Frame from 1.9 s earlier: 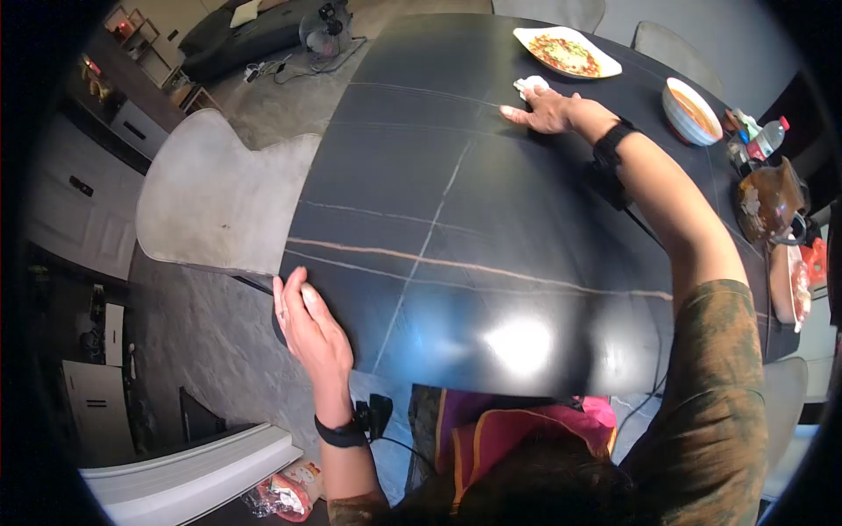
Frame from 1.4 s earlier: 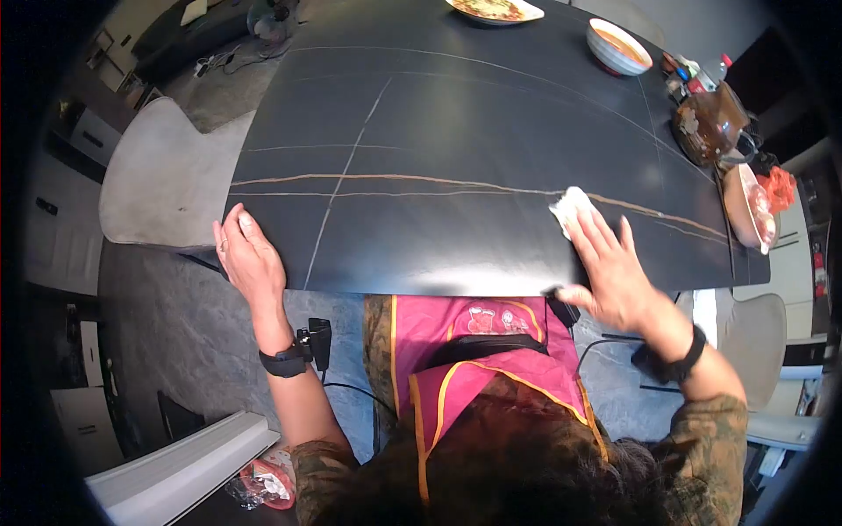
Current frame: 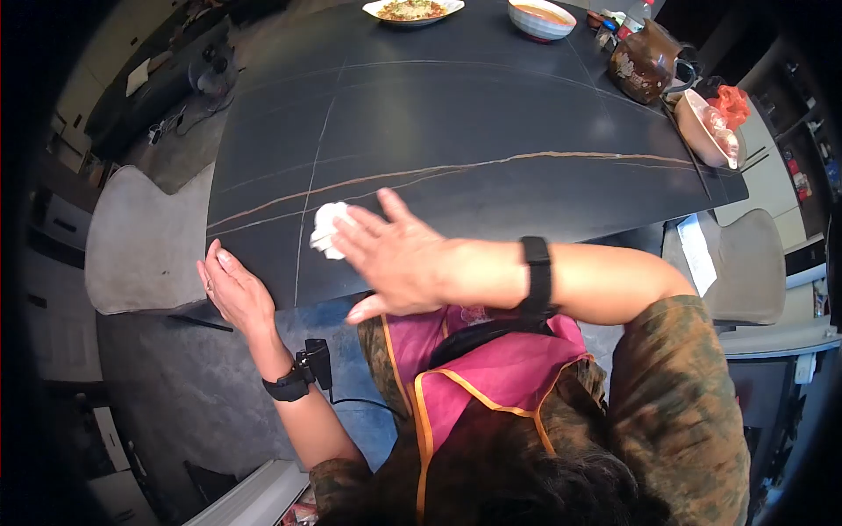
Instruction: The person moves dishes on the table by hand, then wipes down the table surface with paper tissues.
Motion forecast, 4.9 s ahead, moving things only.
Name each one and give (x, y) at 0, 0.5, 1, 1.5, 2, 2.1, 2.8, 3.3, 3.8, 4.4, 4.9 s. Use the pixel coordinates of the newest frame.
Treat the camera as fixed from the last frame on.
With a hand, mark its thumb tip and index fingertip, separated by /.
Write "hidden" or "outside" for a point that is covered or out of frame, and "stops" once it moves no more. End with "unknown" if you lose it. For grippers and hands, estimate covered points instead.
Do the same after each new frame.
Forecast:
crumpled white paper tissue: (330, 229) (623, 153) (654, 169) (675, 176) (684, 180) (682, 180) (471, 144) (317, 204) (674, 155) (455, 101) (282, 181)
right hand: (353, 317)/(339, 233) (622, 187)/(625, 162) (660, 180)/(662, 169) (684, 175)/(684, 157) (685, 174)/(691, 162) (681, 176)/(685, 165) (453, 219)/(462, 147) (352, 219)/(315, 207) (672, 157)/(679, 146) (422, 158)/(441, 105) (304, 206)/(291, 197)

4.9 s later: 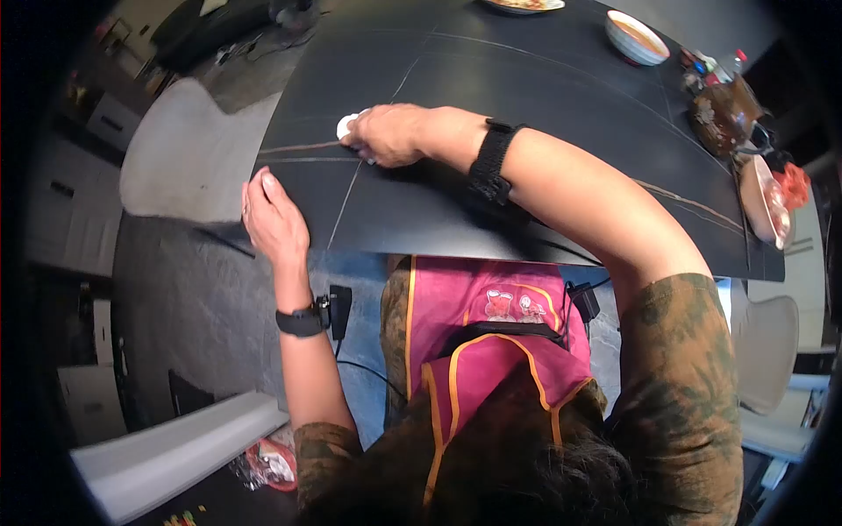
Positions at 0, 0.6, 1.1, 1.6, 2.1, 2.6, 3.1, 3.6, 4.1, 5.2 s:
crumpled white paper tissue: (347, 128) (682, 159) (704, 222) (478, 186) (371, 159) (342, 82) (328, 112) (267, 196) (263, 125) (305, 157)
left hand: (268, 177)/(266, 169) (267, 179)/(264, 174) (245, 165)/(257, 168) (256, 172)/(266, 167) (207, 216)/(233, 217) (165, 341)/(186, 354) (165, 258)/(180, 271) (160, 210)/(167, 226) (174, 208)/(172, 234) (287, 48)/(281, 70)
right hand: (364, 158)/(352, 145) (689, 163)/(680, 136) (708, 227)/(703, 211) (486, 192)/(489, 159) (372, 157)/(386, 151) (338, 80)/(351, 81) (328, 110)/(341, 106) (270, 192)/(276, 195) (268, 121)/(276, 119) (297, 162)/(295, 164)

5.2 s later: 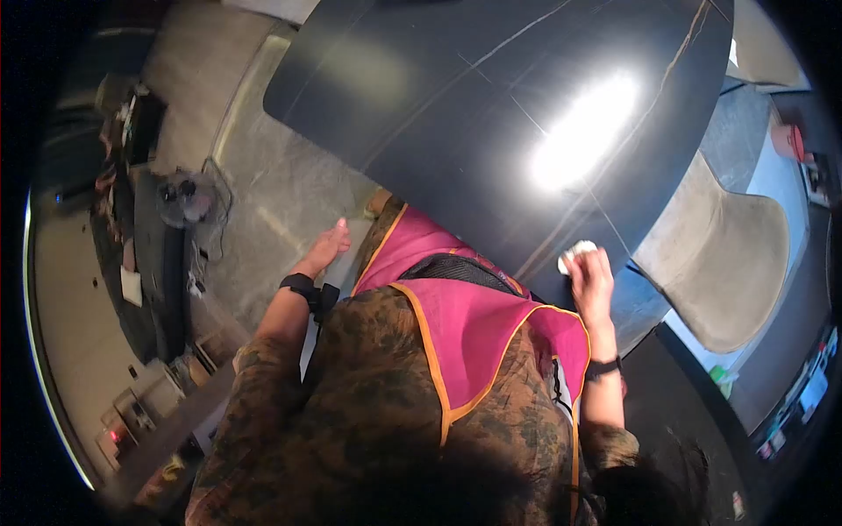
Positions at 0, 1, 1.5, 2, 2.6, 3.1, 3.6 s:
crumpled white paper tissue: (575, 254) (277, 101) (590, 265) (349, 85) (299, 42) outside outside
left hand: (341, 220)/(347, 233) (232, 230)/(249, 241) (235, 166)/(246, 179) (214, 143)/(224, 156) (200, 111)/(207, 120) (220, 27)/(225, 37) outside
right hand: (573, 261)/(581, 264) (282, 106)/(282, 96) (594, 262)/(594, 270) (351, 83)/(356, 87) (301, 39)/(304, 41) outside outside

